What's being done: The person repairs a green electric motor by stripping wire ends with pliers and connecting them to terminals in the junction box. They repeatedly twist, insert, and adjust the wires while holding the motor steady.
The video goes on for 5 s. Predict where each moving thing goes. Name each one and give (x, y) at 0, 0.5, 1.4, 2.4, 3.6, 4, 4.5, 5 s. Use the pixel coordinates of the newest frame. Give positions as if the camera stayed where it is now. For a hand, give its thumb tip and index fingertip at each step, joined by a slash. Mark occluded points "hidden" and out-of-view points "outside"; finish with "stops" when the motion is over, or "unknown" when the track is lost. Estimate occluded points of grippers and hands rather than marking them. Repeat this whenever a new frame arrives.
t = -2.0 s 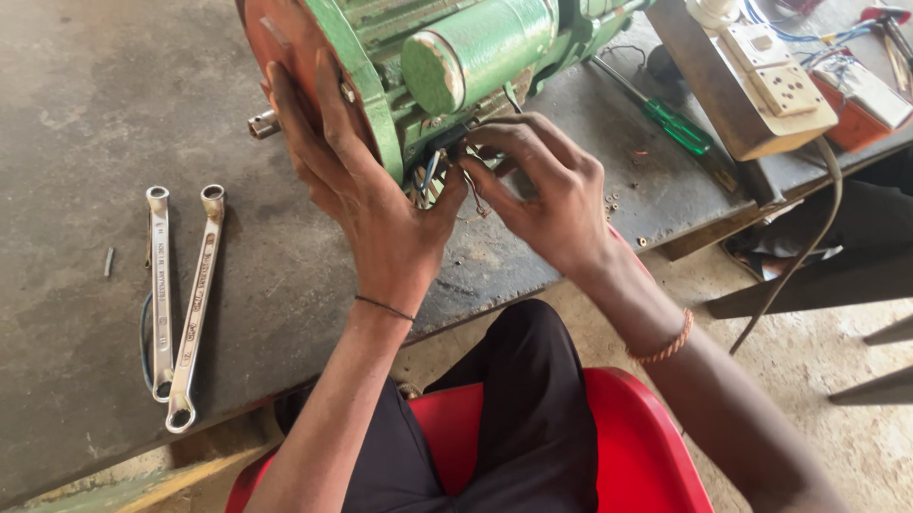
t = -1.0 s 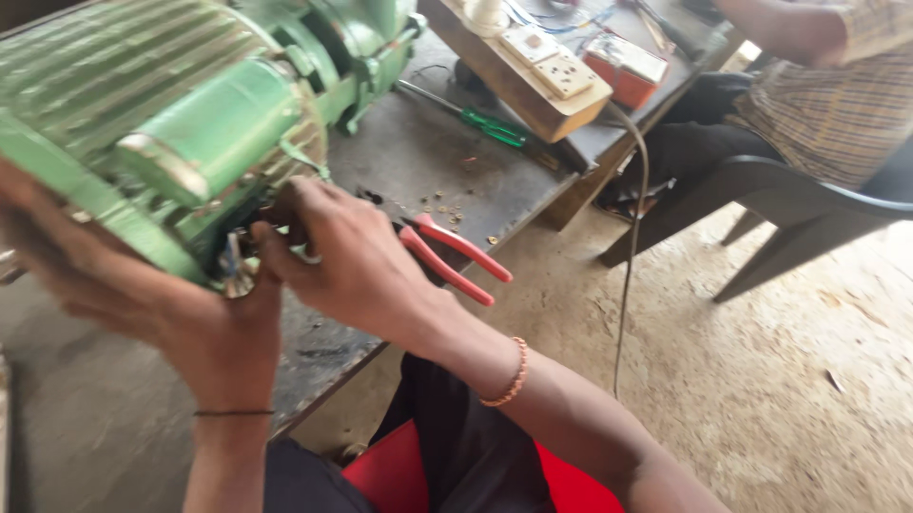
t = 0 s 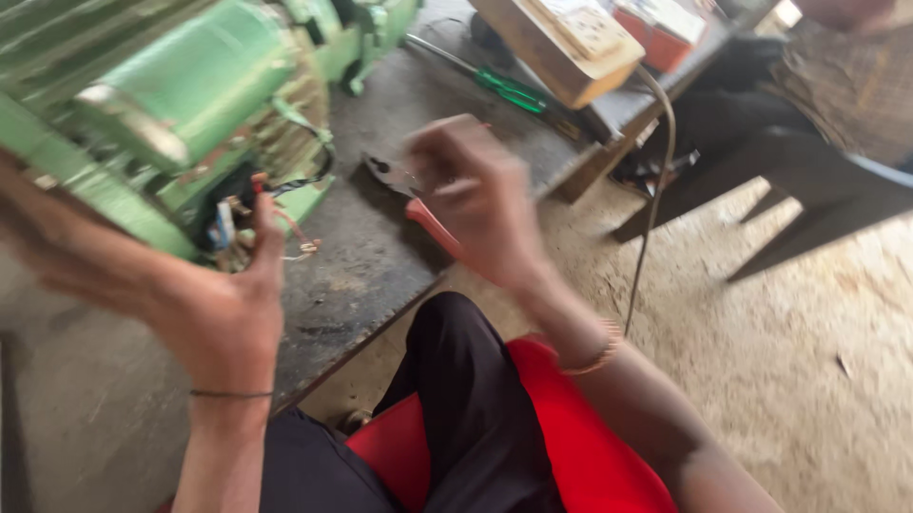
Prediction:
small brass washer: hidden (469, 180) (326, 178) (306, 165) (306, 164) (298, 163) (292, 164) (290, 179)
left hand: (260, 237)/(53, 217) (289, 213)/(81, 206) (300, 198)/(78, 182) (315, 177)/(92, 172) (311, 182)/(95, 169) (310, 197)/(81, 179) (323, 209)/(77, 194) (322, 226)/(85, 212)
right hand: (410, 161)/(406, 151) (470, 180)/(474, 171) (352, 175)/(349, 164) (330, 184)/(315, 165) (326, 178)/(319, 162) (316, 172)/(307, 155) (330, 197)/(315, 176) (316, 206)/(305, 183)

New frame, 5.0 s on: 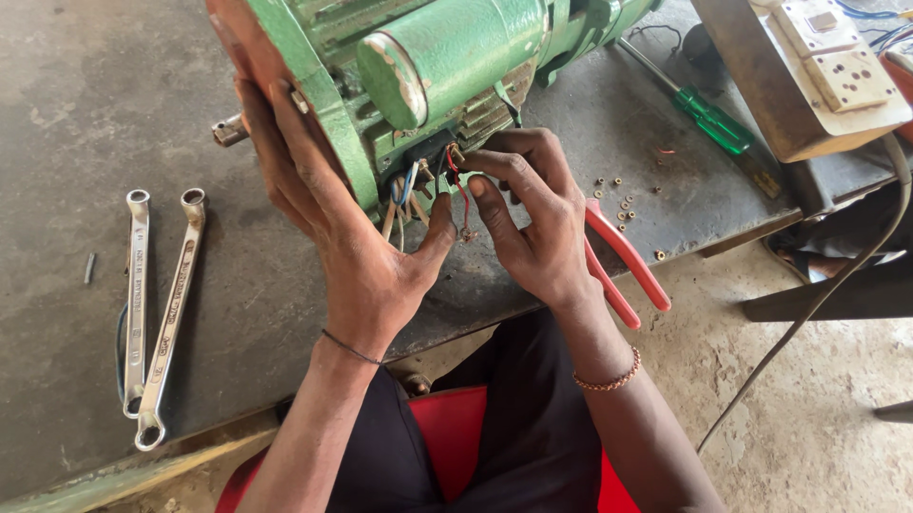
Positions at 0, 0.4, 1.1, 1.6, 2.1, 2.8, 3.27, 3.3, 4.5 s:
small brass nut: hidden hidden hidden hidden (632, 215) (492, 167) (475, 144) (476, 144) (485, 145)
left hand: (467, 205)/(295, 133) (456, 193)/(293, 133) (456, 180)/(287, 123) (434, 175)/(262, 93) (424, 195)/(274, 120) (461, 170)/(289, 106) (466, 169)/(311, 94) (460, 175)/(311, 95) (444, 208)/(335, 125)
right hand: (468, 184)/(467, 159) (472, 182)/(475, 166) (470, 192)/(482, 156) (557, 229)/(566, 217) (647, 224)/(641, 203) (504, 182)/(513, 163) (486, 161)/(490, 140) (486, 161)/(491, 140) (538, 164)/(509, 137)

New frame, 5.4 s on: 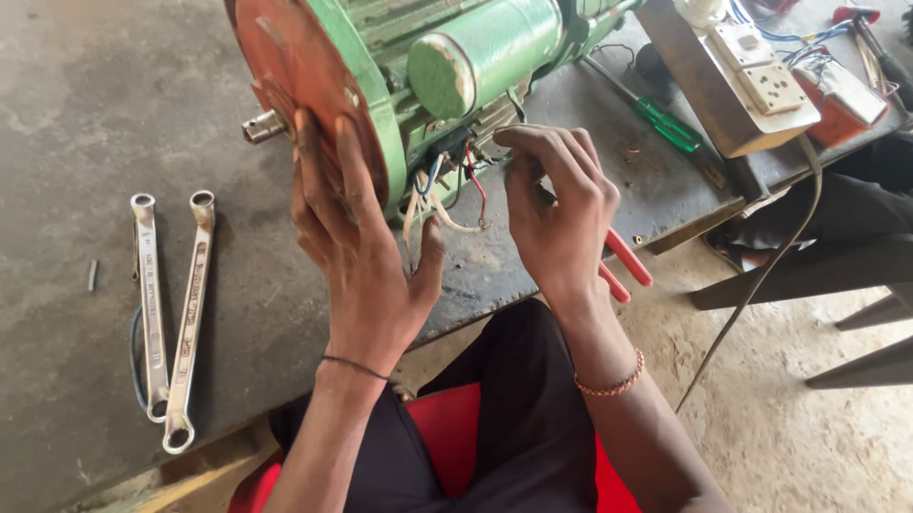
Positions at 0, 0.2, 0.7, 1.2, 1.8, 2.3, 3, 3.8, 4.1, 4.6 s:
small brass nut: (485, 140) (483, 139) (458, 148) (470, 152) (481, 138) (481, 143) (480, 143) (484, 140) (480, 144) (474, 137)
left hand: (435, 221)/(344, 134) (431, 226)/(341, 137) (421, 223)/(329, 137) (405, 225)/(320, 149) (421, 216)/(309, 145) (426, 212)/(312, 148) (422, 215)/(317, 152) (423, 216)/(318, 148) (426, 215)/(319, 141) (473, 182)/(324, 95)
right hand: (516, 158)/(498, 139) (512, 159)/(493, 137) (496, 162)/(479, 142) (483, 171)/(489, 148) (509, 148)/(502, 137) (509, 159)/(496, 141) (505, 159)/(491, 139) (510, 151)/(499, 134) (494, 167)/(499, 149) (481, 149)/(490, 147)

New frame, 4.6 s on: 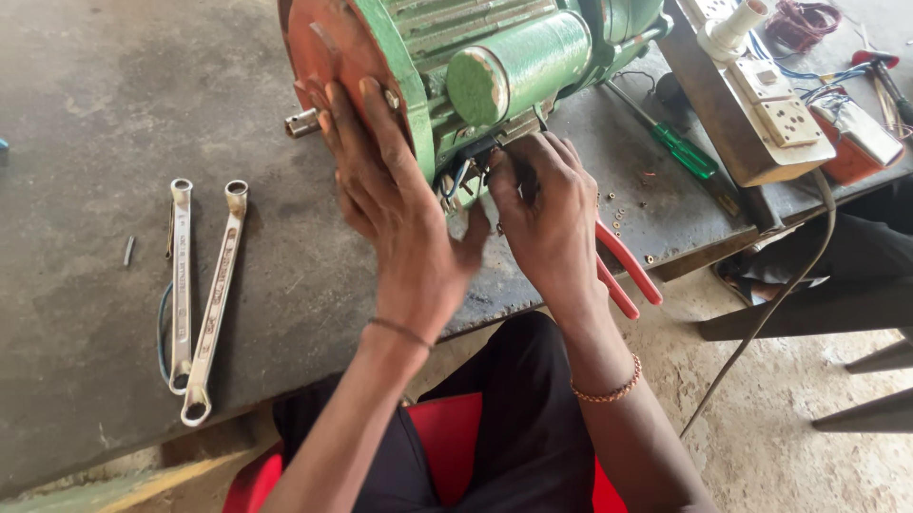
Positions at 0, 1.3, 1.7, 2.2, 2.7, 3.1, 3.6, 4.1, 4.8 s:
red-handled pliers: (611, 256) (611, 256) (611, 256) (611, 256) (611, 256) (611, 256) (611, 256) (611, 256) (585, 229)
left hand: (491, 191)/(360, 98) (499, 172)/(379, 119) (501, 173)/(377, 121) (498, 171)/(377, 118) (499, 182)/(377, 122) (506, 182)/(379, 111) (509, 184)/(389, 115) (505, 180)/(383, 116) (494, 162)/(367, 109)
right hand: (501, 160)/(511, 158) (513, 156)/(521, 157) (511, 152)/(521, 153) (501, 161)/(511, 161) (507, 158)/(521, 160) (504, 162)/(522, 152) (512, 164)/(525, 154) (511, 152)/(519, 160) (579, 258)/(592, 227)

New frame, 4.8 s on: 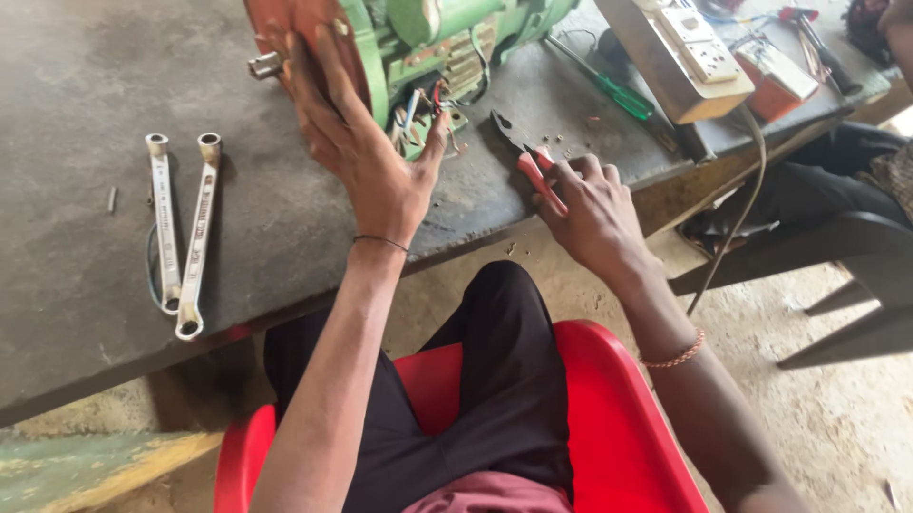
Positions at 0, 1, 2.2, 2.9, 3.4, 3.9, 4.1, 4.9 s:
red-handled pliers: (536, 165) (568, 158) (522, 143) (516, 140) (532, 146) (524, 137) (522, 141) (536, 143)
left hand: (452, 114)/(326, 59) (458, 109)/(337, 37) (462, 83)/(342, 27) (463, 75)/(336, 9) stops
right hand: (540, 205)/(549, 175) (573, 260)/(543, 189) (576, 207)/(547, 145) (570, 203)/(527, 147) (580, 216)/(545, 143) (579, 202)/(545, 138) (566, 207)/(543, 155) (574, 211)/(545, 137)

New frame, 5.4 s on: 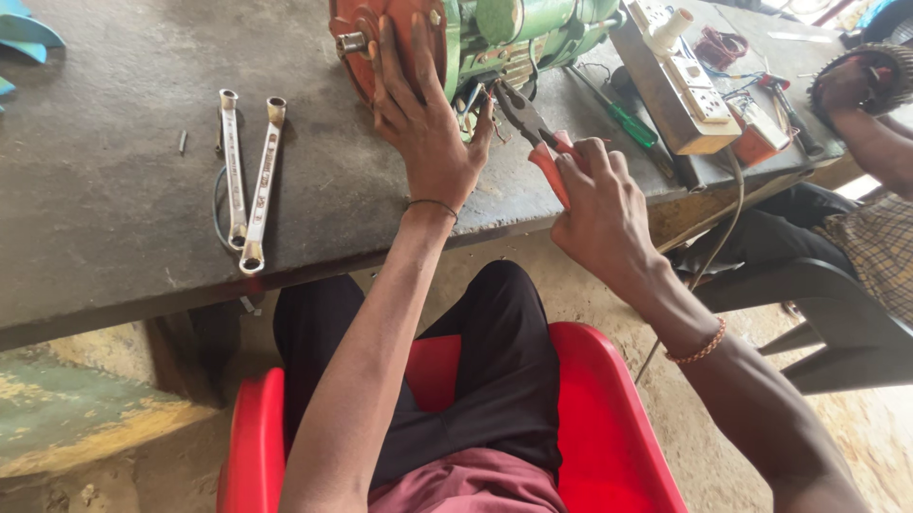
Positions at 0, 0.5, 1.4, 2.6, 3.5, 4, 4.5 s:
red-handled pliers: (551, 147) (544, 147) (593, 182) (624, 151) stops
left hand: (508, 78)/(418, 3) (500, 87)/(415, 11) (489, 92)/(396, 17) (433, 174)/(413, 158) (480, 155)/(472, 141) (481, 151)/(475, 135) (487, 152)/(476, 145)
right hand: (575, 209)/(559, 161) (569, 215)/(537, 178) (606, 222)/(579, 186) (488, 133)/(493, 104) (485, 131)/(485, 130) (471, 139)/(458, 125) (470, 132)/(469, 130)

